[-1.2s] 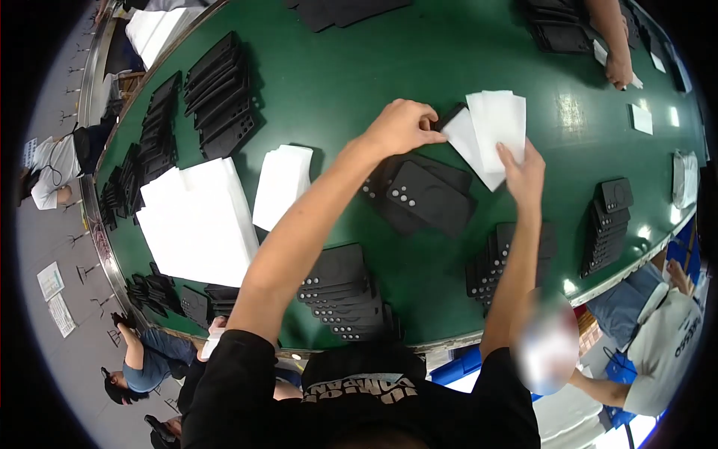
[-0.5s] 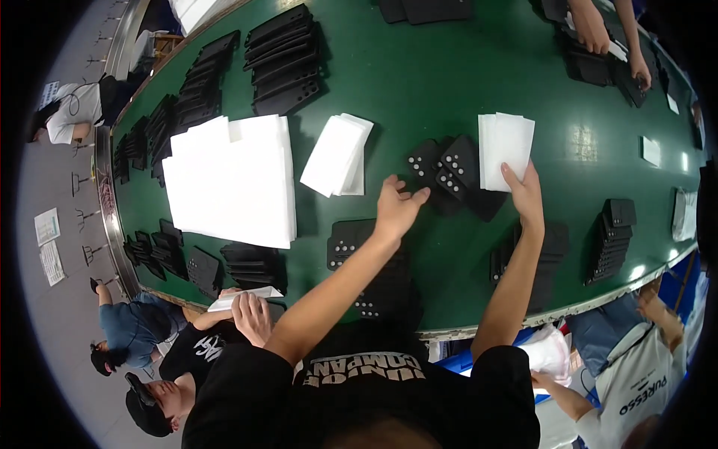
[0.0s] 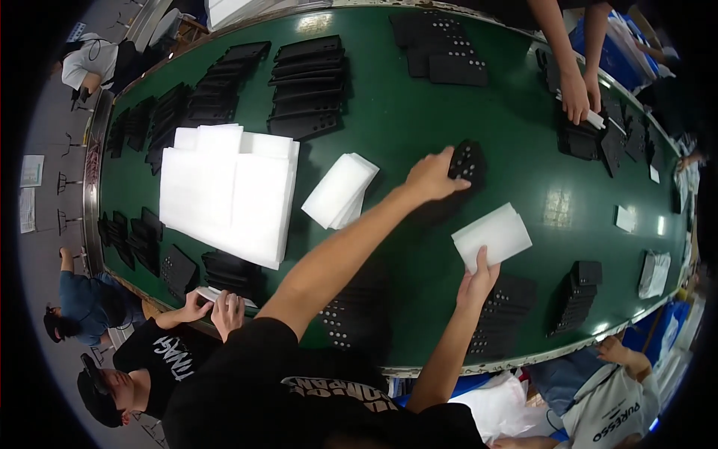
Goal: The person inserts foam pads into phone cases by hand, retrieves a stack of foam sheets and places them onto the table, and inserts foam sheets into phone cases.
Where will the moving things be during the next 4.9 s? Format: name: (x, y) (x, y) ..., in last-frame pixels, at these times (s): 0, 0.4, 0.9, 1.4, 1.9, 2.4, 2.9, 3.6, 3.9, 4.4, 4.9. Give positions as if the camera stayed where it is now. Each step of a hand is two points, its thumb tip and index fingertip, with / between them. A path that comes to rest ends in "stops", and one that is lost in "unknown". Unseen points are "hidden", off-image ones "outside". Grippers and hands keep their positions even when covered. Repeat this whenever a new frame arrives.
handful of white foam sheets: (491, 237) (455, 247) (446, 239) (385, 248) (282, 355) (249, 295) (251, 308) (232, 287) (231, 279) (246, 285) (248, 287)
small stack of white foam sheets: (340, 191) (340, 191) (356, 197) (349, 244) (264, 340) (239, 292) (242, 303) (225, 288) (225, 280) (240, 286) (242, 288)
bunch of black phone cases: (458, 174) (455, 102) (436, 138) stops
black phone case: (464, 164) (458, 109) (439, 126) hidden hidden hidden hidden hidden hidden hidden hidden
black phone case: hidden hidden hidden hidden hidden (181, 330) (177, 345) (171, 353) stops
black phone case: hidden hidden hidden hidden hidden hidden (241, 289) (238, 291) (247, 299) (269, 323) (269, 323)
black phone case: hidden hidden hidden hidden hidden hidden hidden hidden hidden (276, 257) (288, 279)
left hand: (462, 186)/(450, 160) (453, 101)/(453, 79) (351, 198)/(335, 182) (349, 231)/(362, 231) (253, 332)/(254, 310) (241, 301)/(233, 285) (234, 307)/(234, 298) (227, 306)/(225, 298) (227, 295)/(226, 290) (232, 294)/(232, 291) (228, 293)/(227, 286)
right hand: (482, 249)/(485, 240) (447, 260)/(455, 252) (445, 254)/(444, 244) (373, 272)/(385, 245) (272, 373)/(277, 353) (252, 317)/(257, 300) (248, 332)/(261, 315) (237, 310)/(244, 293) (236, 300)/(242, 285) (250, 307)/(253, 289) (253, 310)/(259, 285)

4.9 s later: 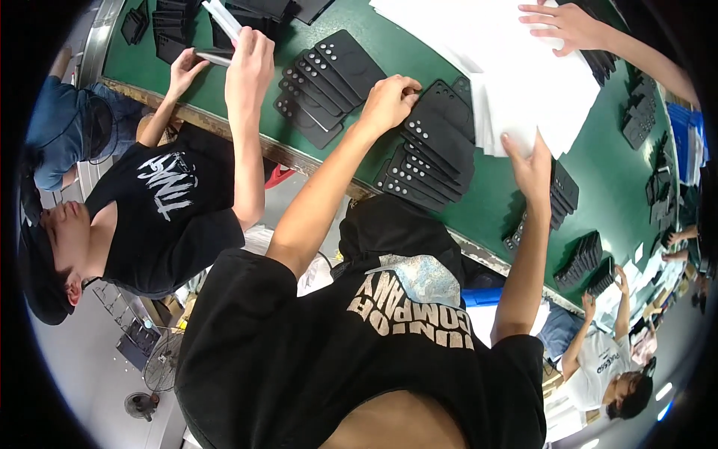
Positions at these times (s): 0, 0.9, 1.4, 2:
handful of white foam sheets: (505, 112) (498, 135) (548, 150) (501, 96)
small stack of white foam sheets: (501, 110) (494, 133) (545, 147) (500, 93)
black phone case: (442, 121) (451, 155) stops
black phone case: (462, 92) (445, 112) (463, 136) (473, 141)
black phone case: hidden (489, 104) (489, 104) (472, 105)
left hand: (419, 102)/(416, 93) (438, 115)/(434, 98) (442, 113)/(446, 109) (463, 109)/(464, 97)
right hand: (506, 140)/(521, 119) (512, 151)/(512, 127) (546, 171)/(557, 154) (506, 118)/(517, 102)

